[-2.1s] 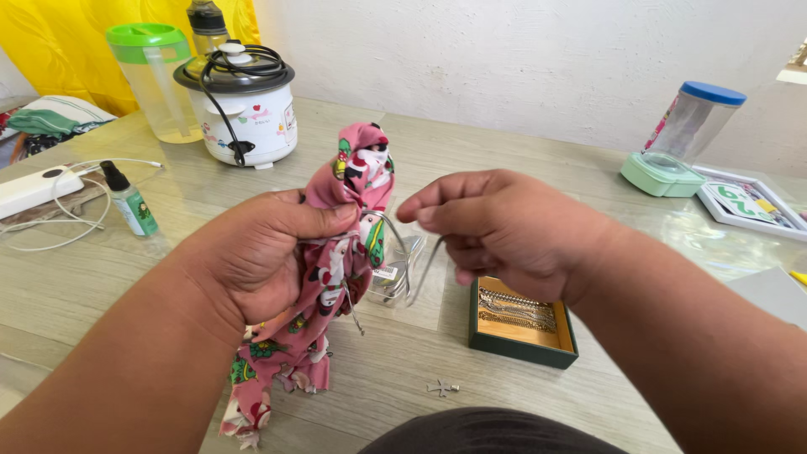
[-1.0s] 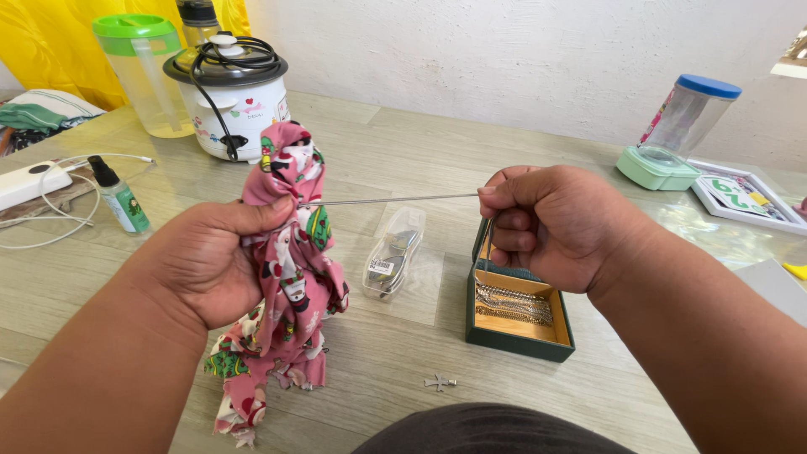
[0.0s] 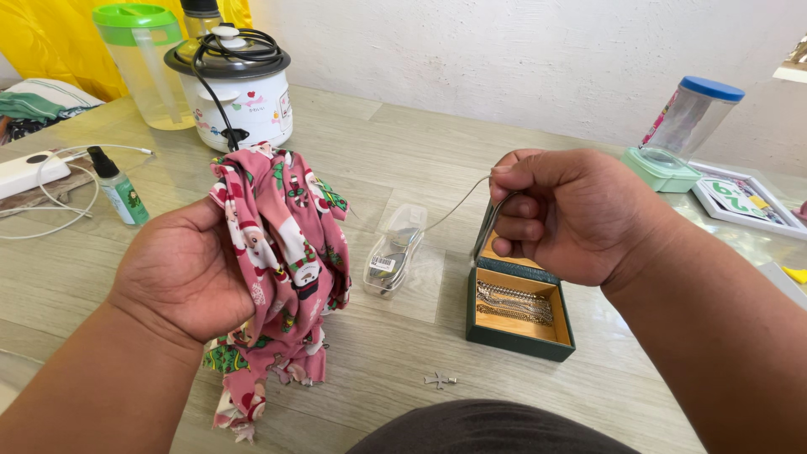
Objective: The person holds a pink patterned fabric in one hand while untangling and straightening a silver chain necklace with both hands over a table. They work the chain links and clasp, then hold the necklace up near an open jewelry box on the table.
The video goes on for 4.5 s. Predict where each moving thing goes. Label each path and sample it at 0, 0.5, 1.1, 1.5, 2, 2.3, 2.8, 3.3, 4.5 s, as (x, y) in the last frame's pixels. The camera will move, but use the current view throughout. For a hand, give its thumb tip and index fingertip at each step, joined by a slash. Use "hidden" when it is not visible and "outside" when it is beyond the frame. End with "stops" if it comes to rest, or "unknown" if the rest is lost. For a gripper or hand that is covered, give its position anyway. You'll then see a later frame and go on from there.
pink patterned fabric: (280, 277) (302, 310) (342, 335) (347, 330) (338, 322) (316, 322) (366, 334) (373, 312) (323, 333)
silver chain necklace: (460, 206) (467, 226) (465, 241) (471, 245) (503, 248) (535, 290) (547, 280) (494, 270) (393, 245)
left hand: (236, 181)/(276, 167) (310, 234)/(327, 256) (325, 329)/(317, 329) (329, 352)/(323, 344) (360, 318)/(331, 345) (367, 345)/(342, 347) (375, 291)/(364, 304) (375, 217)/(374, 229) (369, 207)/(370, 212)
right hand: (500, 172)/(513, 187) (485, 177)/(492, 195) (477, 193)/(485, 213) (480, 205)/(489, 224) (525, 223)/(534, 238) (550, 239)/(558, 254) (551, 243)/(556, 260) (513, 237)/(512, 245) (401, 228)/(404, 240)

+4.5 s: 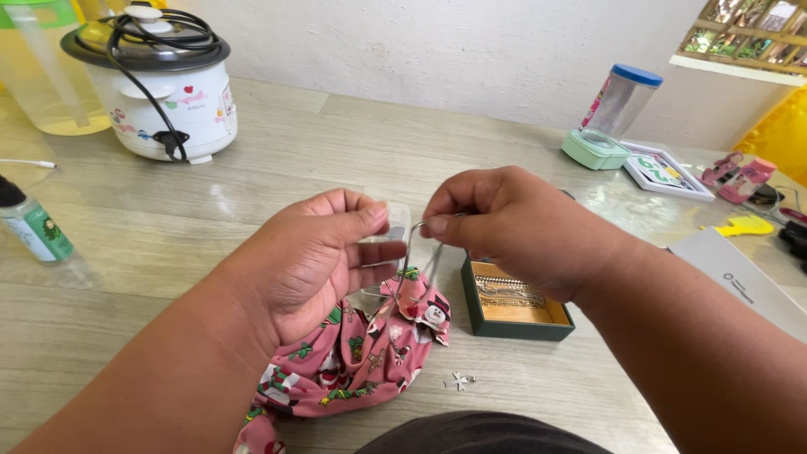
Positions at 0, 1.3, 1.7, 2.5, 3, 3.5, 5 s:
pink patterned fabric: (353, 356) (362, 327) (354, 337) (348, 332) (340, 350) (339, 363) (332, 364)
silver chain necklace: (414, 250) (439, 257) (419, 262) (418, 277) (415, 290) (420, 302) (406, 338)
left hand: (379, 211)/(378, 215) (375, 198)/(394, 207) (387, 201)/(396, 210) (398, 231)/(405, 242) (404, 243)/(408, 261) (399, 265)/(406, 279) (385, 267)/(384, 286)
right hand: (423, 230)/(423, 242) (471, 219)/(461, 221) (421, 226)/(423, 232) (402, 234)/(416, 239) (405, 253)/(415, 257) (421, 265)/(433, 273) (426, 283)/(429, 287)

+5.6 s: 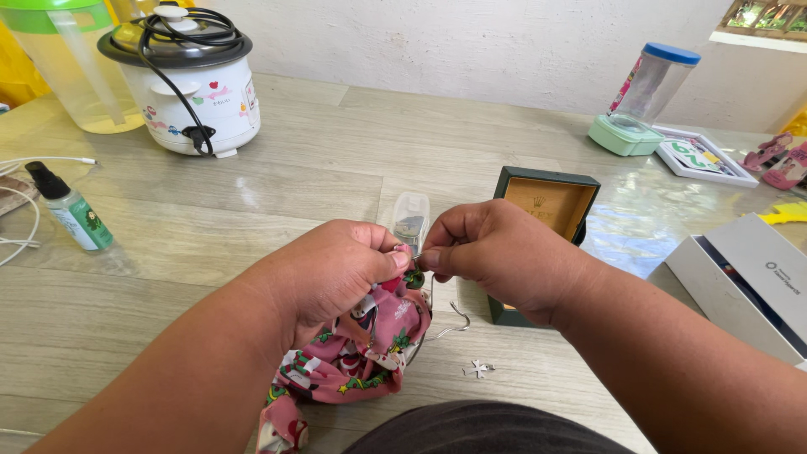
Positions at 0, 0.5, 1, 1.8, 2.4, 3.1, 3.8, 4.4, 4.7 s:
pink patterned fabric: (359, 343) (348, 336) (348, 334) (359, 335) (372, 322) (401, 322) (402, 320) (398, 334) (391, 333)
silver chain necklace: (430, 296) (467, 251) (452, 277) (427, 304) (429, 308) (430, 349) (436, 335) (439, 272) (442, 259)
left hand: (414, 253)/(418, 270) (371, 250)/(387, 254) (376, 236)/(395, 244) (405, 245)/(410, 259) (397, 218)/(404, 227) (408, 222)/(431, 224) (418, 222)/(453, 231) (436, 234)/(437, 252) (438, 226)/(430, 256)
right hand: (425, 265)/(427, 269) (474, 225)/(475, 230) (473, 216)/(467, 220) (409, 255)/(423, 264) (442, 216)/(441, 219) (422, 201)/(420, 200) (414, 217)/(412, 217) (422, 220)/(425, 218) (434, 204)/(441, 204)

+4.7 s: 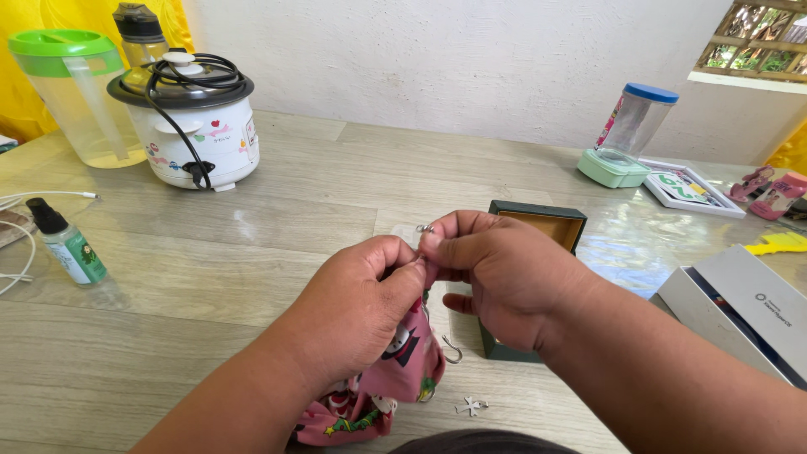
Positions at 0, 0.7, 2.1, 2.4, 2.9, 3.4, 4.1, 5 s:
pink patterned fabric: (385, 372) (379, 376) (371, 368) (366, 362) (360, 355) (366, 356) (385, 358) (359, 334)
silver chain necklace: (435, 296) (468, 244) (443, 279) (457, 254) (496, 208) (497, 291) (468, 288) (510, 250)
left hand: (430, 264)/(423, 294) (418, 291)/(418, 310) (416, 263)/(418, 286) (410, 256)/(411, 279) (388, 258)/(387, 276) (407, 254)/(408, 275) (432, 260)/(428, 286) (372, 225)/(373, 243)
right hand: (426, 242)/(433, 242) (556, 143)/(548, 141) (426, 253)/(431, 263) (448, 224)/(460, 243) (536, 190)/(536, 192) (486, 232)/(486, 238) (463, 250)/(457, 253) (510, 202)/(511, 205)

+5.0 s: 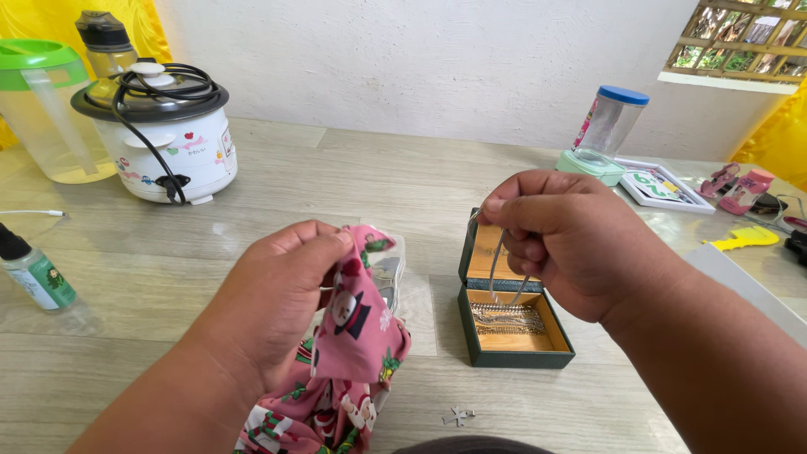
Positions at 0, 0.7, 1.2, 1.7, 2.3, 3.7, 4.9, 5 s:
pink patterned fabric: (343, 351) (380, 356) (376, 361) (346, 345) (322, 350) (377, 368) (369, 386) (369, 386)
silver chain necklace: (494, 259) (443, 325) (424, 329) (407, 303) (424, 291) (447, 342) (430, 322) (429, 309)
left hand: (353, 238)/(355, 256) (416, 263)/(426, 262) (399, 264)/(405, 258) (330, 222)/(330, 216) (292, 219)/(289, 217) (419, 258)/(436, 275) (422, 274)/(422, 304) (421, 275)/(418, 303)
right hand: (493, 210)/(494, 214) (422, 267)/(417, 272) (425, 280)/(426, 289) (448, 338)/(450, 341) (479, 315)/(483, 316) (430, 278)/(424, 295) (431, 281)/(439, 288) (441, 269)/(443, 270)

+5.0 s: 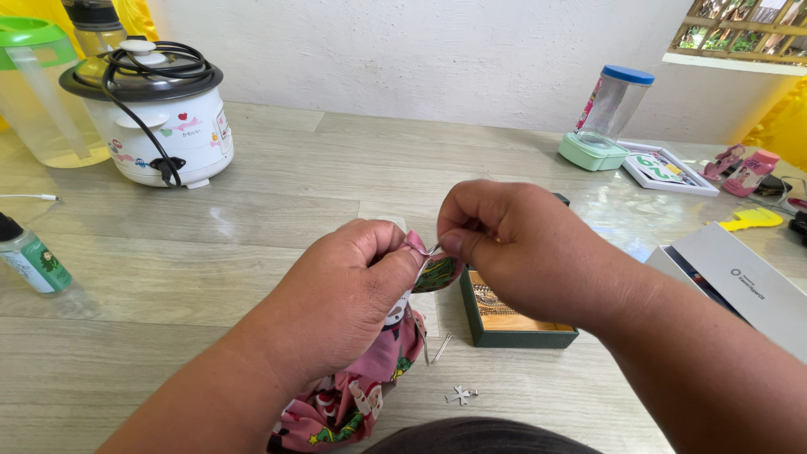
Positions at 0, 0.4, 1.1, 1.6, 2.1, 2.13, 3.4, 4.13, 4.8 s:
pink patterned fabric: (372, 359) (354, 354) (319, 349) (362, 343) (361, 349) (362, 349) (398, 327) (403, 340) (382, 334)
silver chain necklace: (431, 284) (456, 213) (476, 174) (441, 268) (444, 253) (448, 253) (444, 210) (438, 214) (471, 195)
left hand: (423, 249)/(420, 279) (398, 236)/(400, 248) (325, 230)/(341, 232) (410, 212)/(416, 234) (413, 229)/(414, 240) (411, 229)/(414, 240) (417, 217)/(435, 238) (421, 223)/(446, 250) (406, 214)/(423, 249)
right hand: (443, 244)/(445, 245) (502, 193)/(503, 209) (596, 119)/(588, 140) (471, 194)/(470, 197) (440, 227)/(438, 238) (446, 221)/(444, 233) (460, 184)/(459, 200) (461, 180)/(465, 196) (512, 147)/(507, 161)

